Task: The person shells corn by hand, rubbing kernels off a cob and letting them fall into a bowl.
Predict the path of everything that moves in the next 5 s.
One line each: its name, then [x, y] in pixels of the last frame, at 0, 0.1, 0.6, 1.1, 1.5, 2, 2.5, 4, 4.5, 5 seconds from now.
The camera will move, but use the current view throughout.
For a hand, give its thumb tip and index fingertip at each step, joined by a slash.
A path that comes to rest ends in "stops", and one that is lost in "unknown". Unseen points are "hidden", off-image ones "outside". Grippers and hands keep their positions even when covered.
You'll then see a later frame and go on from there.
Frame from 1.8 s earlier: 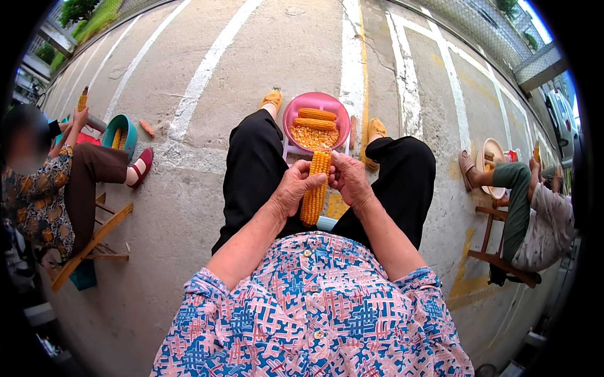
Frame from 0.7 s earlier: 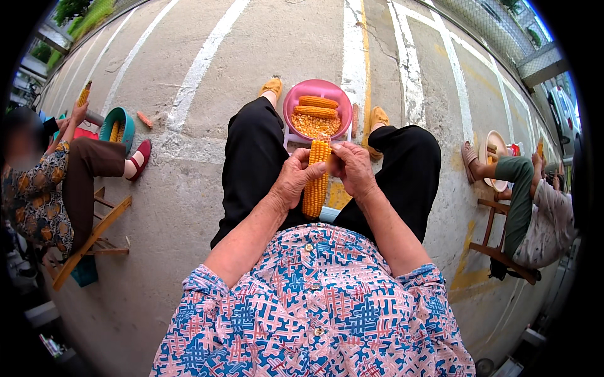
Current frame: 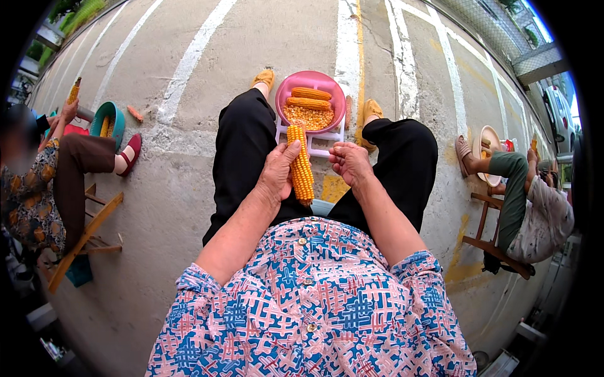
left hand: [297, 141]/[302, 144] [297, 142]/[302, 145] [298, 141]/[303, 144] [311, 150]/[311, 144] [316, 154]/[313, 145] [316, 154]/[312, 145] [303, 143]/[310, 145] [314, 149]/[315, 147] [315, 154]/[315, 149] unknown
right hand: [336, 147]/[335, 144] [339, 135]/[338, 134] [343, 132]/[337, 135] [326, 128]/[319, 139] [320, 134]/[317, 143] [323, 137]/[319, 144] [327, 131]/[319, 141] [330, 136]/[322, 148] [327, 140]/[324, 153] [326, 143]/[321, 153]

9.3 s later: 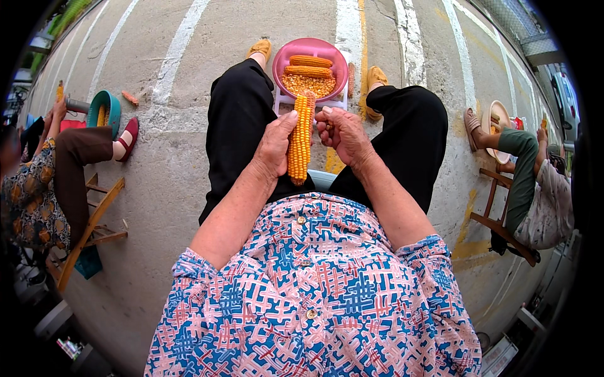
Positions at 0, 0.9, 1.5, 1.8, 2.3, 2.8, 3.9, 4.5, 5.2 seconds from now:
left hand: [293, 112]/[308, 116] [309, 118]/[313, 117] [311, 120]/[314, 116] [310, 120]/[313, 115] [303, 113]/[313, 114] [290, 108]/[305, 111] [287, 109]/[301, 113] [289, 110]/[303, 114] [293, 112]/[303, 116]
right hand: [326, 108]/[321, 118] [321, 110]/[322, 122] [323, 111]/[324, 123] [324, 112]/[324, 122] [331, 108]/[321, 118] [342, 101]/[322, 113] [355, 62]/[340, 74] [361, 58]/[347, 64] [347, 100]/[341, 102]

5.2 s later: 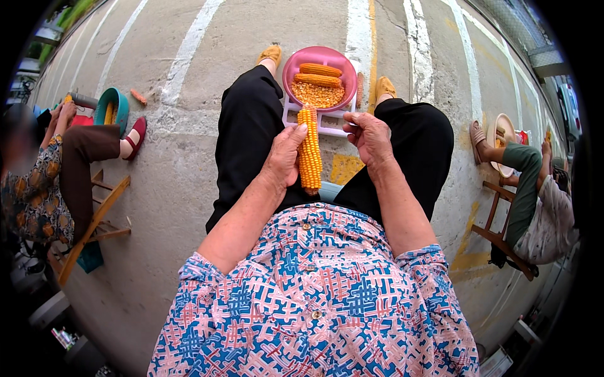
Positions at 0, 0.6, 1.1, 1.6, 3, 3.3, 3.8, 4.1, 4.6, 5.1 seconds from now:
partly shelled corn cob: [310, 149] [310, 149] [311, 143] [304, 123] [281, 90] [279, 90] [282, 92] [282, 93] [284, 96] [294, 97]
full yellow corn cob: [317, 80] [317, 80] [317, 80] [313, 79] [301, 76] [298, 75] [300, 77] [299, 77] [303, 83] [314, 86]
left hand: [302, 124]/[311, 128] [302, 123]/[312, 127] [303, 122]/[312, 126] [297, 113]/[306, 116] [303, 86]/[290, 76] [302, 87]/[287, 76] [296, 86]/[290, 79] [295, 87]/[289, 79] [302, 93]/[291, 82] [316, 100]/[304, 85]
right hand: [355, 114]/[350, 115] [350, 114]/[346, 115] [338, 94]/[342, 89] [333, 89]/[331, 82] [322, 98]/[308, 103] [321, 101]/[307, 104] [317, 106]/[322, 101] [316, 106]/[322, 100] [320, 76]/[316, 80] [321, 84]/[317, 87]

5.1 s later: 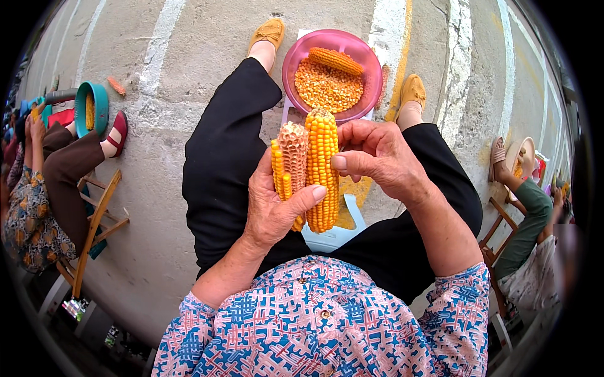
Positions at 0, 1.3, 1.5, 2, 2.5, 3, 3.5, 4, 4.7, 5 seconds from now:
partly shelled corn cob: [291, 174] [288, 175] [292, 177] [302, 184] [275, 169] [285, 169] [284, 167] [284, 166] [284, 164] [283, 161]
full yellow corn cob: [322, 171] [320, 172] [324, 173] [334, 166] [306, 159] [318, 160] [329, 154] [326, 147] [346, 66] [331, 73]
left hand: [322, 188]/[307, 145] [322, 187]/[313, 145] [322, 196]/[310, 146] [325, 199]/[308, 165] [287, 156]/[292, 133] [296, 146]/[298, 134] [295, 152]/[293, 141] [297, 152]/[291, 140] [302, 158]/[293, 141] [303, 160]/[293, 140]
right hand: [334, 161]/[327, 146] [347, 136]/[334, 137] [412, 81]/[394, 80] [370, 167]/[345, 120] [349, 142]/[336, 143] [325, 145]/[308, 154] [350, 136]/[310, 141] [340, 135]/[314, 137] [360, 85]/[365, 76] [349, 83]/[348, 74]

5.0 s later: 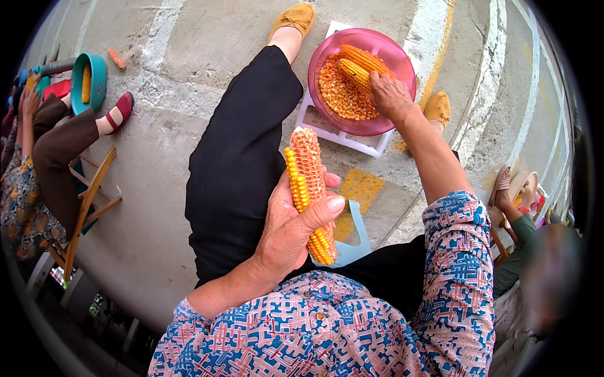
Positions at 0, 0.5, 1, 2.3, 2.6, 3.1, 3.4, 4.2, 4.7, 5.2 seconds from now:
partly shelled corn cob: [311, 196] [311, 195] [328, 206] [380, 147] [376, 139] [332, 103] [351, 117] [379, 133] [376, 136] [372, 137]
full yellow corn cob: [360, 76] [357, 76] [380, 95] [380, 95] [380, 95] [380, 95] [380, 95] hidden hidden hidden
left hand: [336, 203]/[323, 169] [296, 175]/[324, 164] [302, 179]/[340, 165] [409, 133]/[403, 105] [388, 106]/[394, 90] [322, 55]/[335, 54] [337, 63]/[365, 67] [388, 102]/[396, 89] [388, 100]/[399, 97] [379, 88]/[392, 96]
right hand: [377, 91]/[377, 81] [375, 82]/[383, 77] [437, 150]/[413, 157] [424, 119]/[411, 119] [426, 118]/[417, 117] [408, 115]/[397, 110] [423, 108]/[402, 109] [416, 112]/[399, 123] [418, 116]/[401, 122] [417, 122]/[398, 120]

